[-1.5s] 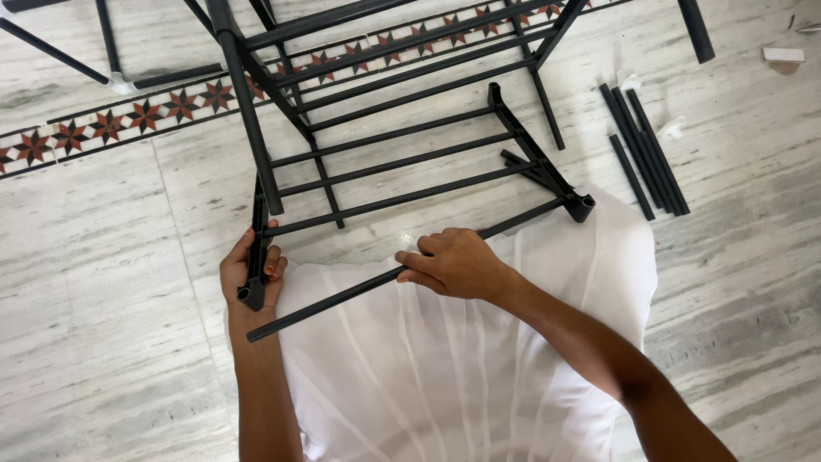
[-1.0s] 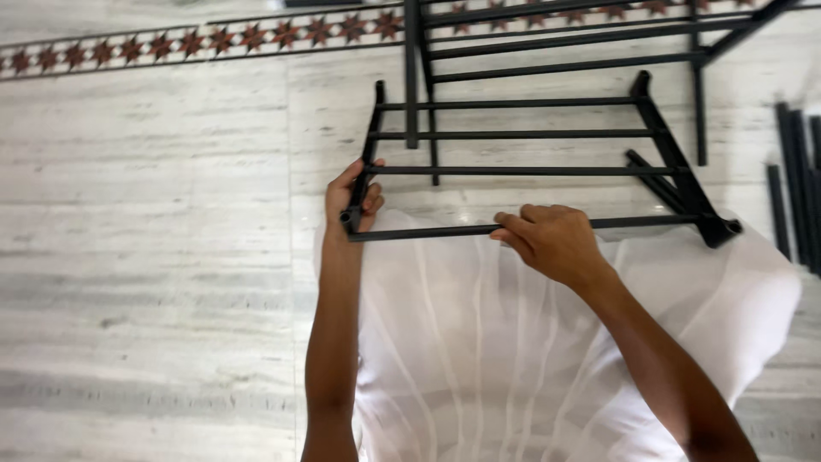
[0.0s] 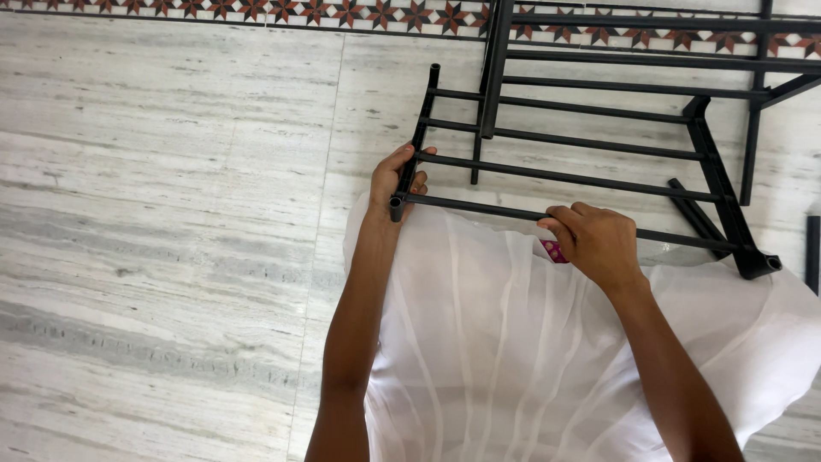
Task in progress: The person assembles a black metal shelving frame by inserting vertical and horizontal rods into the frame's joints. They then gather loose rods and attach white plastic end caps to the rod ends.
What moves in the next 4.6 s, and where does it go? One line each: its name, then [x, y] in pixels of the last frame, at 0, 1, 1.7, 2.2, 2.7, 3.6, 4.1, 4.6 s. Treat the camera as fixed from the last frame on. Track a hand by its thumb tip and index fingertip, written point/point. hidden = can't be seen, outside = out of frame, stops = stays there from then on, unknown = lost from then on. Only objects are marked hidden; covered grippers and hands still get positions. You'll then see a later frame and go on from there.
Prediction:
black metal rod: [575, 222] [560, 216] [562, 216] [564, 218] [617, 210] [573, 75] [556, 118] [559, 121]
black slatted shelf panel: [571, 160] [559, 151] [574, 155] [574, 155] [619, 153] [548, 143] [541, 141] [541, 148]
left hand: [408, 146]/[421, 142] [405, 146]/[417, 139] [414, 136]/[418, 131] [413, 141]/[423, 142] [371, 133]/[398, 102] [378, 98]/[379, 111] [369, 116]/[376, 132] [370, 112]/[378, 128]
right hand: [541, 218]/[552, 218] [693, 173]/[693, 181] [818, 173]/[757, 182] [757, 184]/[732, 195] outside [764, 115]/[788, 104] [742, 112]/[711, 148] [740, 109]/[708, 133]

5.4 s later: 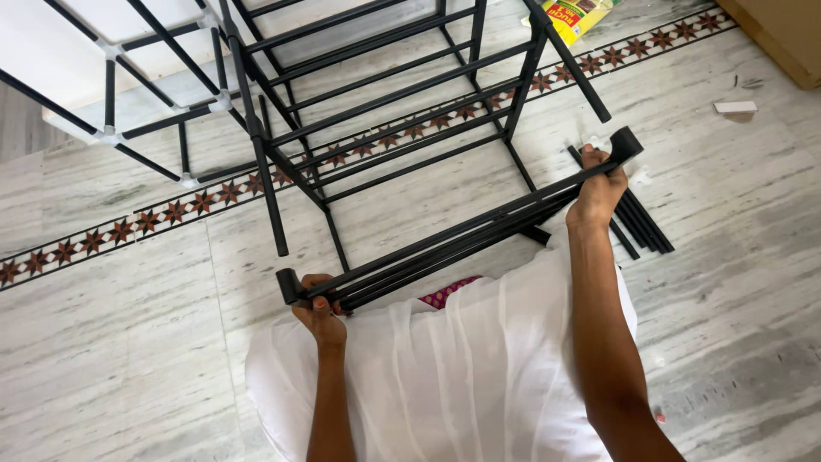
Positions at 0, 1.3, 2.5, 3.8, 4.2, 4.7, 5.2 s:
black metal rod: [459, 228] [455, 209] [457, 209] [487, 233] [506, 252] [477, 218] [503, 249]
black slatted shelf panel: [459, 245] [452, 222] [453, 223] [474, 238] [483, 250] [469, 233] [483, 249]
left hand: [318, 304]/[332, 283] [313, 273]/[326, 252] [308, 273]/[325, 253] [356, 284]/[347, 284] [355, 293]/[339, 270] [357, 288]/[348, 282] [347, 287]/[344, 268]
right hand: [588, 147]/[589, 160] [575, 132]/[575, 137] [574, 143]/[579, 142] [554, 216]/[555, 184] [545, 219]/[545, 204] stops

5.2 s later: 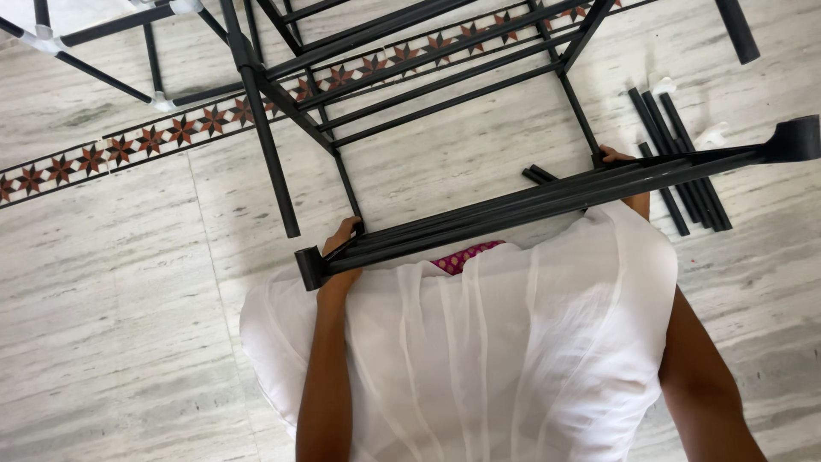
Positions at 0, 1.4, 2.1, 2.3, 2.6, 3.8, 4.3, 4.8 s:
black metal rod: [544, 209] [525, 192] [522, 202] [522, 203] [522, 207] [515, 174] [520, 194] [518, 191]
black slatted shelf panel: [520, 208] [509, 202] [507, 209] [506, 209] [506, 213] [504, 195] stops
left hand: [360, 239]/[357, 217] [373, 259]/[367, 241] [374, 269]/[361, 250] [376, 269]/[358, 238] [381, 271]/[361, 231] [371, 263]/[363, 240] [366, 258]/[367, 247] [363, 251]/[363, 246]
right hand: [600, 181]/[604, 162] [602, 182]/[599, 161] [594, 185]/[593, 166] [596, 186]/[593, 167] [597, 184]/[600, 174] [594, 179]/[607, 165] [584, 179]/[589, 161] [581, 175]/[589, 154]

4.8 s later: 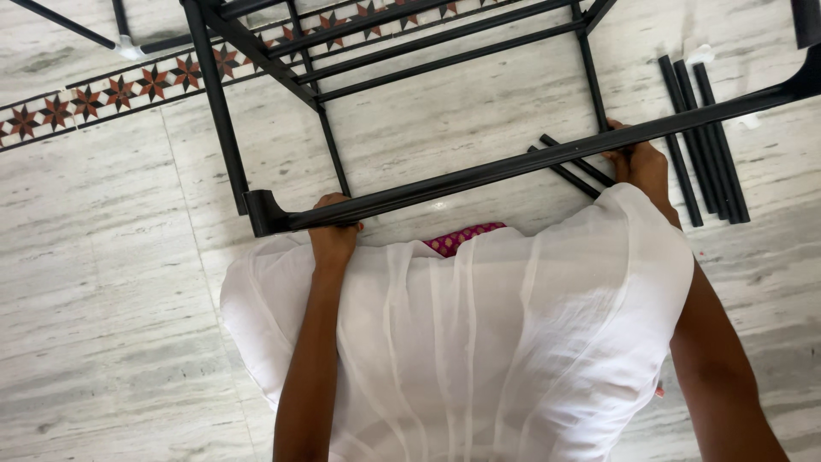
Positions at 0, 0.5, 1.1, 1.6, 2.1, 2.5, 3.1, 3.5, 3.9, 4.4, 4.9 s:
black metal rod: [529, 160] [503, 137] [516, 149] [504, 188] [494, 188] [489, 187] [493, 176] [498, 179] [516, 171] [515, 174] [514, 178]
black slatted shelf panel: [513, 171] [495, 157] [504, 184] [491, 220] [485, 215] [480, 217] [483, 208] [488, 204] [496, 199] stops
left hand: [354, 217]/[354, 211] [342, 207]/[335, 195] [298, 190]/[298, 173] [190, 189]/[184, 114] [236, 195]/[188, 157] [217, 198]/[190, 154] [233, 198]/[229, 159] [235, 175]/[214, 157] [225, 168]/[178, 149] [191, 180]/[197, 110] [197, 194]/[231, 121]
right hand: [602, 146]/[614, 123] [607, 155]/[622, 145] outside outside outside outside outside outside outside outside outside

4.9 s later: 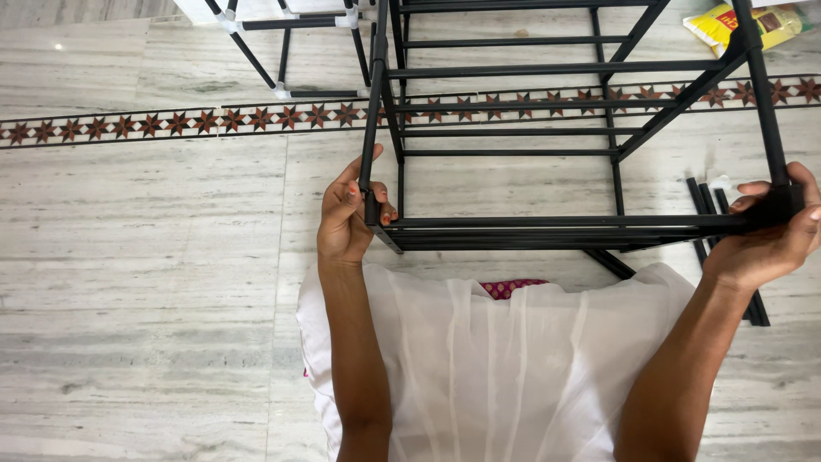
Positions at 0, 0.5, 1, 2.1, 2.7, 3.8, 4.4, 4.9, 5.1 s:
black metal rod: [562, 222] [557, 221] [560, 223] [553, 215] [555, 195] [557, 206] stops
black slatted shelf panel: [545, 236] [542, 235] [549, 233] [544, 229] [545, 221] [547, 227] [544, 224] stops
left hand: [354, 184]/[378, 151] [361, 185]/[369, 149] [386, 198]/[384, 172] [382, 190]/[384, 171] [376, 159]/[383, 152] [382, 181]/[376, 164] [379, 187]/[374, 167] [379, 185]/[372, 167] [378, 198]/[373, 165]
right hand: [817, 217]/[776, 182] [813, 216]/[772, 182] outside/[779, 170] [798, 172]/[763, 157] [815, 140]/[788, 121] outside/[779, 167] [786, 155]/[782, 142] [796, 159]/[783, 155] outside/[782, 165]

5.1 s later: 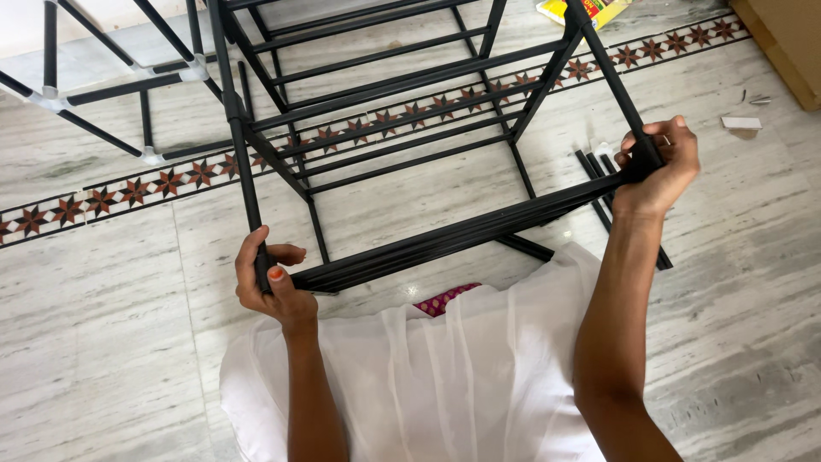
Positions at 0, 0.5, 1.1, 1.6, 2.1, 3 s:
black metal rod: [462, 227] [456, 218] [468, 214] [486, 209] [477, 223] [491, 228]
black slatted shelf panel: [457, 240] [451, 234] [463, 239] [470, 235] [467, 233] [480, 250]
black multi-tier rack frame: [404, 87] [398, 80] [411, 91] [409, 91] [399, 86] [432, 101]
left hand: [271, 267]/[261, 227] [261, 261]/[249, 221] [311, 295]/[277, 250] [286, 287]/[301, 266] [286, 283]/[296, 264] [270, 232]/[265, 219]
right hand: [685, 118]/[655, 135] [673, 90]/[640, 92] [642, 183]/[612, 159] [597, 177]/[584, 170] [589, 172]/[574, 165] [694, 136]/[659, 130]

